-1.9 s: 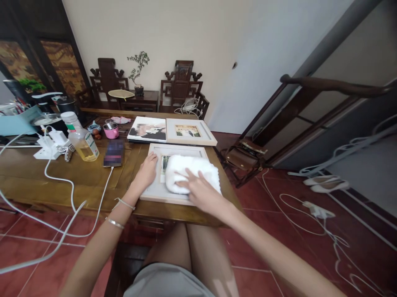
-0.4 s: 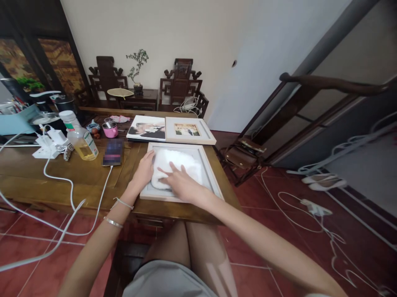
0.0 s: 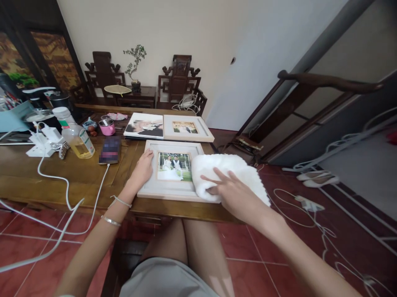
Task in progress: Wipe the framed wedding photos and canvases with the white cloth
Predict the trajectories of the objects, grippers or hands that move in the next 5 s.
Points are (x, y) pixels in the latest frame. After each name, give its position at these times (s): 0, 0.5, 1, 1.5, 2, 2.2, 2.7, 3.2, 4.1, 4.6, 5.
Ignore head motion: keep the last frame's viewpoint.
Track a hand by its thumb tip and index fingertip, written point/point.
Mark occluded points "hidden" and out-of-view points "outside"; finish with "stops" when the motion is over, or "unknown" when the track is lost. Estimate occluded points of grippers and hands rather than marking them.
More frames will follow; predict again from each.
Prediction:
white cloth: (228, 178) (196, 177) (215, 156) (226, 178) (211, 143) (179, 137) (210, 147) (220, 190) (194, 197) (186, 140) (190, 192)
right hand: (227, 197)/(203, 195) (200, 196)/(179, 192) (217, 169)/(197, 167) (231, 198)/(205, 191) (206, 151)/(195, 145) (176, 149)/(167, 144) (208, 157)/(195, 155) (225, 207)/(199, 193) (208, 216)/(177, 212) (193, 153)/(173, 148) (208, 210)/(172, 207)

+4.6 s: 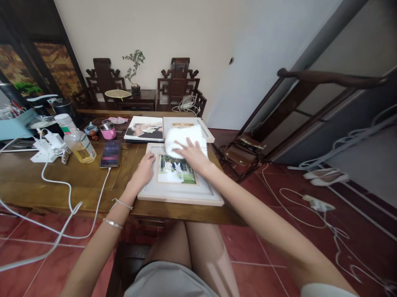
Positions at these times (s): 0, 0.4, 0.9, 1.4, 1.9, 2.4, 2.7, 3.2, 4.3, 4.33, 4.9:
white cloth: (186, 142) (191, 194) (181, 149) (176, 182) (202, 193) (198, 142) (163, 145) (209, 146) (212, 162) (215, 165) (205, 149)
left hand: (149, 166)/(158, 159) (150, 165)/(158, 157) (151, 158)/(156, 151) (150, 158)/(153, 153) (151, 161)/(154, 156) (152, 160)/(151, 148) (153, 161)/(142, 141) (150, 164)/(156, 154) (153, 163)/(160, 158) stops
right hand: (193, 154)/(173, 150) (209, 212)/(173, 209) (180, 164)/(162, 156) (178, 206)/(153, 199) (197, 211)/(180, 205) (200, 159)/(183, 148) (159, 153)/(150, 152) (206, 154)/(193, 154) (210, 173)/(195, 171) (214, 178)/(196, 176) (205, 162)/(191, 154)

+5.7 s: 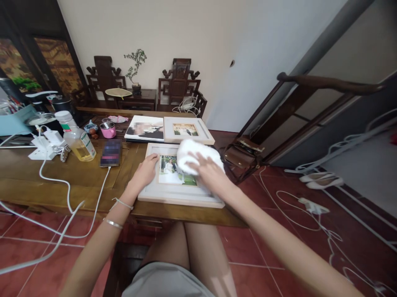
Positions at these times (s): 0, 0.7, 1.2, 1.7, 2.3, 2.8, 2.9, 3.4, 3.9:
white cloth: (200, 158) (199, 197) (196, 146) (192, 188) (185, 166) (190, 153) (184, 144) (187, 179) (184, 181)
right hand: (205, 173)/(185, 163) (217, 220)/(180, 207) (196, 160)/(182, 151) (205, 210)/(173, 199) (189, 181)/(166, 176) (190, 167)/(170, 158) (184, 160)/(165, 153) (196, 198)/(169, 194) (188, 202)/(165, 193)

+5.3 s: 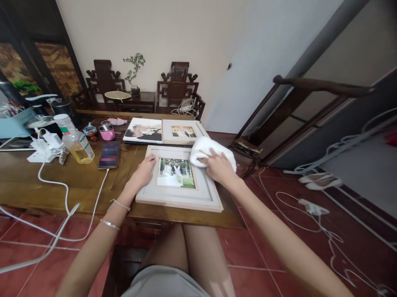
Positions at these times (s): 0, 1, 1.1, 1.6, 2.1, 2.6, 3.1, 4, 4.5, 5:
white cloth: (213, 154) (224, 191) (228, 197) (211, 157) (192, 196) (225, 202) (184, 193) (205, 198) (160, 145) (212, 162)
left hand: (148, 169)/(159, 160) (148, 169)/(158, 160) (148, 169)/(158, 160) (148, 168)/(158, 160) (148, 166)/(158, 159) (149, 168)/(158, 160) (154, 162)/(157, 155) (154, 165)/(159, 161) (148, 169)/(161, 164) (148, 168)/(158, 158)
right hand: (211, 166)/(195, 160) (238, 211)/(207, 202) (243, 217)/(209, 207) (214, 169)/(196, 163) (181, 220)/(165, 212) (226, 228)/(198, 213) (186, 211)/(163, 199) (220, 216)/(190, 219) (165, 154)/(151, 152) (218, 177)/(198, 171)

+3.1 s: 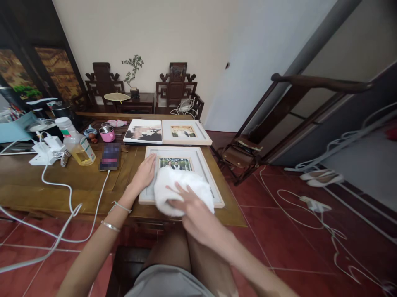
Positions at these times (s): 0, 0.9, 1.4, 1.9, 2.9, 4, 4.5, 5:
white cloth: (184, 192) (204, 196) (160, 146) (212, 161) (198, 191) (218, 155) (208, 136) (208, 136)
framed garden wedding photo: (178, 174) (175, 173) (176, 174) (178, 174) (174, 172) (174, 176) (166, 175) (157, 116)
left hand: (155, 162)/(157, 155) (155, 165)/(160, 161) (149, 169)/(161, 165) (149, 169)/(158, 159) (149, 168)/(158, 157) (153, 164)/(150, 152) (140, 173)/(139, 177) (129, 121)/(127, 125)
right hand: (187, 210)/(164, 199) (220, 214)/(191, 218) (165, 154)/(151, 153) (218, 176)/(198, 171) (208, 211)/(176, 212) (232, 206)/(210, 209) unknown

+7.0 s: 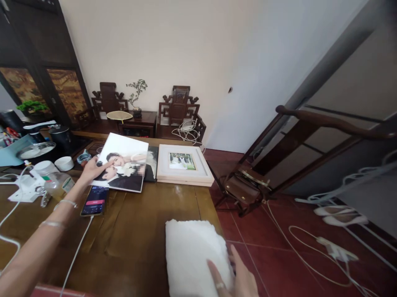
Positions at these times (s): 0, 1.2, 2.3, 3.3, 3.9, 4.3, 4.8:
white cloth: (197, 260) (192, 234) (202, 234) (249, 244) (260, 241) (196, 223) (198, 235)
white wedding portrait canvas: (122, 163) (153, 228) (162, 219) (165, 215) (164, 213) (165, 215) (164, 216)
left hand: (112, 163)/(104, 166) (154, 200)/(154, 202) (161, 194)/(159, 187) (148, 221)/(146, 205) (148, 218)/(144, 203) (149, 220)/(150, 207) (147, 222)/(146, 203)
right hand: (212, 262)/(229, 242) (206, 226)/(215, 212) (201, 274)/(200, 275) (253, 231)/(257, 234) (253, 214)/(257, 217) (203, 233)/(185, 222) (201, 243)/(184, 231)

